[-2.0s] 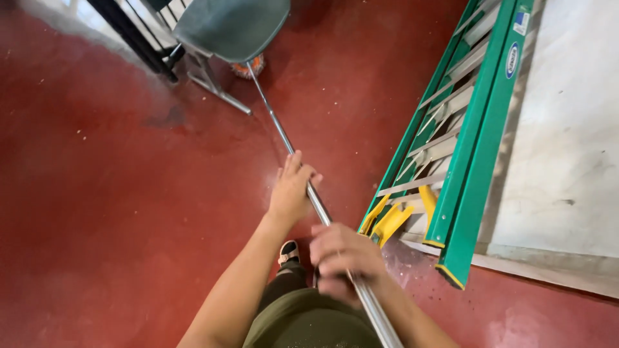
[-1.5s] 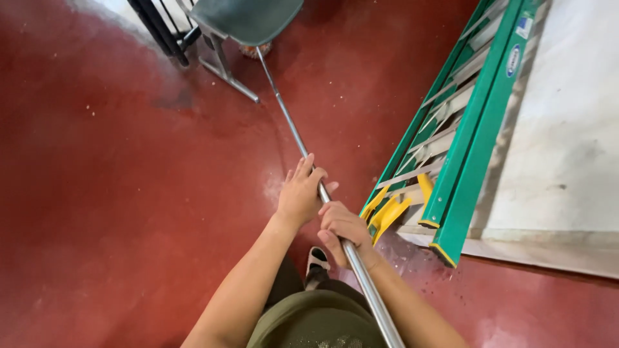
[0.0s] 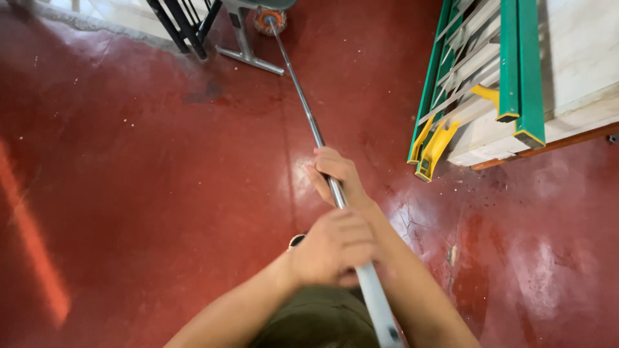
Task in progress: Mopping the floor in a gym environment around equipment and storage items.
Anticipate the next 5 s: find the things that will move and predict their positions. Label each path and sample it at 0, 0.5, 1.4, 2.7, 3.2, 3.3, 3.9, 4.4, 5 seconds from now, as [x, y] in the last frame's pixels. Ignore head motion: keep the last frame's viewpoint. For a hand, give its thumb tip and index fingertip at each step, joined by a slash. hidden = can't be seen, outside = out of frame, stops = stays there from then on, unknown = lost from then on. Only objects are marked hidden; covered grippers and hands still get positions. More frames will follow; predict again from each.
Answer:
spin mop with long metal handle and round orange head: [318, 138] [355, 123] [397, 89] [347, 157] [385, 176] [387, 179] [343, 212] [218, 257] [197, 286]
left hand: [387, 270]/[375, 260] [428, 258]/[390, 250] [469, 190]/[449, 194] [422, 282]/[396, 285] [468, 287]/[455, 294] [474, 294]/[459, 302] outside outside outside
right hand: [309, 170]/[324, 182] [338, 165]/[349, 174] [378, 146]/[388, 145] [340, 198]/[340, 196] [373, 211]/[372, 208] [374, 215]/[374, 213] [331, 228]/[329, 218] [240, 266]/[223, 257] [215, 255]/[224, 228]

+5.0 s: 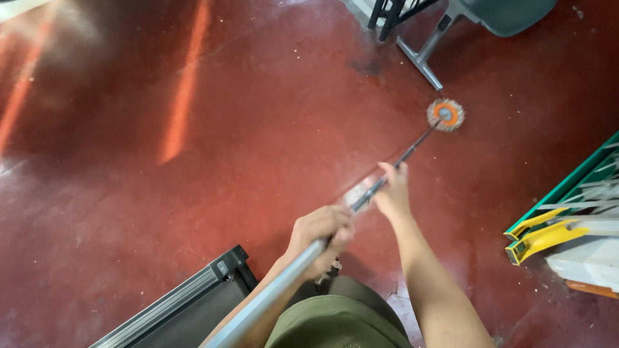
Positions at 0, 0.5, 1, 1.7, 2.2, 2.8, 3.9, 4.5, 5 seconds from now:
spin mop with long metal handle and round orange head: [379, 184] [286, 171] [281, 156] [196, 99] [145, 53] [137, 43] [224, 37] [234, 36] [240, 40]
left hand: [351, 237]/[345, 245] [189, 256]/[200, 265] [258, 174]/[255, 173] [139, 100]/[143, 102] [90, 45]/[96, 46] [82, 26]/[90, 28] [193, 18]/[198, 20] [210, 22]/[215, 24] [214, 24]/[218, 25]
right hand: [364, 181]/[378, 167] [294, 176]/[309, 156] [285, 169]/[287, 143] [218, 138]/[217, 101] [162, 84]/[170, 60] [169, 88]/[164, 61] [249, 78]/[244, 44] [254, 75]/[250, 41] [261, 77]/[256, 46]

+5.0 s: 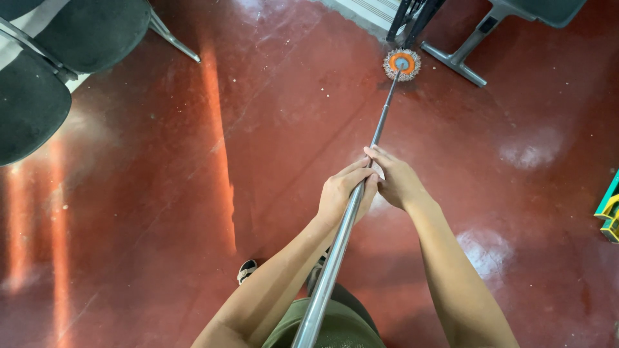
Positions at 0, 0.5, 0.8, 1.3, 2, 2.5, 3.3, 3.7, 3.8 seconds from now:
spin mop with long metal handle and round orange head: [368, 164] [374, 165] [377, 164] [379, 162] [305, 207] [214, 264] [262, 273] [273, 278] [259, 284]
left hand: [372, 179]/[375, 178] [378, 182]/[380, 183] [379, 185]/[382, 185] [382, 185]/[386, 183] [288, 249]/[292, 243] outside [266, 327]/[270, 318] outside outside/[215, 342]
right hand: [378, 180]/[364, 150] [379, 185]/[367, 157] [377, 185]/[368, 159] [380, 183]/[371, 157] [312, 227]/[306, 205] [234, 259]/[256, 236] outside outside [204, 341]/outside

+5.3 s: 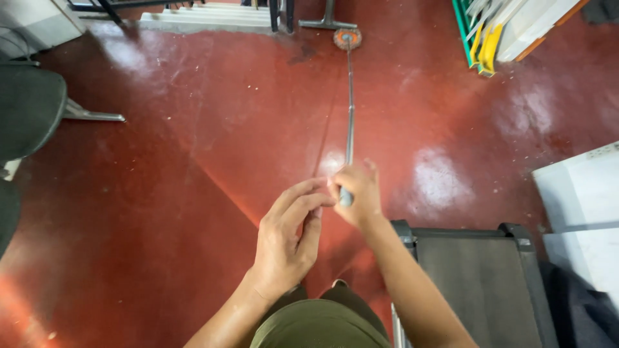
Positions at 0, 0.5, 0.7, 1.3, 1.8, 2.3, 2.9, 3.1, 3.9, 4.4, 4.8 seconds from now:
spin mop with long metal handle and round orange head: [350, 126] [458, 128] [450, 136] [452, 156] [389, 163] [174, 137] [189, 147] [232, 186] [60, 253] outside outside
left hand: [319, 217]/[333, 203] [422, 227]/[443, 205] [443, 231]/[461, 216] [424, 215]/[440, 210] [420, 226]/[403, 219] [233, 176]/[222, 177] [250, 192]/[257, 183] [282, 241]/[287, 237] [135, 298]/[128, 303] [46, 274]/[40, 272] outside
right hand: [336, 184]/[338, 190] [452, 181]/[455, 187] [433, 193]/[445, 196] [437, 229]/[446, 232] [420, 310]/[434, 313] [208, 235]/[226, 230] [217, 257]/[223, 263] [232, 338]/[234, 341] outside outside outside

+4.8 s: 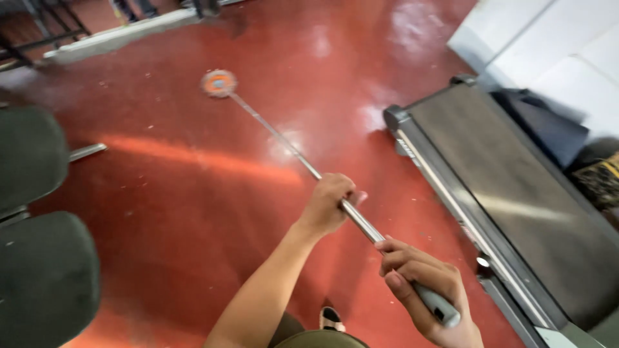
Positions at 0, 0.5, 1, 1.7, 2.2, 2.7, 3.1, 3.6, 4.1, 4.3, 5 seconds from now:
spin mop with long metal handle and round orange head: [305, 162] [378, 196] [268, 247] [372, 237] outside outside outside outside outside outside outside
left hand: [365, 192]/[346, 202] [415, 216]/[404, 225] [304, 247]/[297, 253] [404, 254]/[398, 259] outside outside outside outside outside outside outside
right hand: [387, 277]/[395, 293] [481, 337]/[489, 341] outside outside outside outside outside outside outside outside outside

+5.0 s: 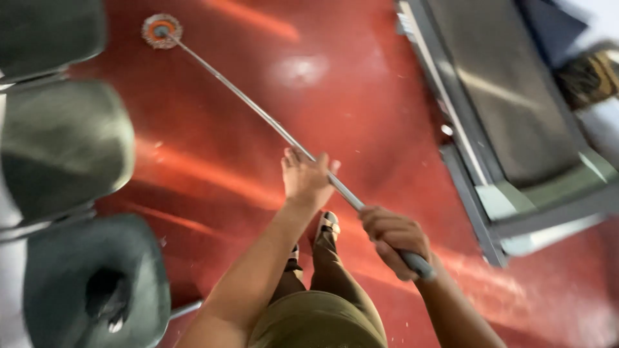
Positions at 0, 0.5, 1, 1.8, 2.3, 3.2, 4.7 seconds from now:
spin mop with long metal handle and round orange head: [280, 130] [377, 161] [275, 170] [449, 204] [531, 235] [271, 282] [282, 295]
left hand: [337, 162]/[319, 167] [395, 195]/[387, 192] [313, 182]/[304, 186] [439, 189]/[427, 190] [523, 235]/[505, 232] [302, 261]/[304, 263] [314, 280]/[306, 271]
right hand: [376, 246]/[385, 257] [408, 295]/[405, 301] [345, 334]/[370, 331] outside outside outside outside

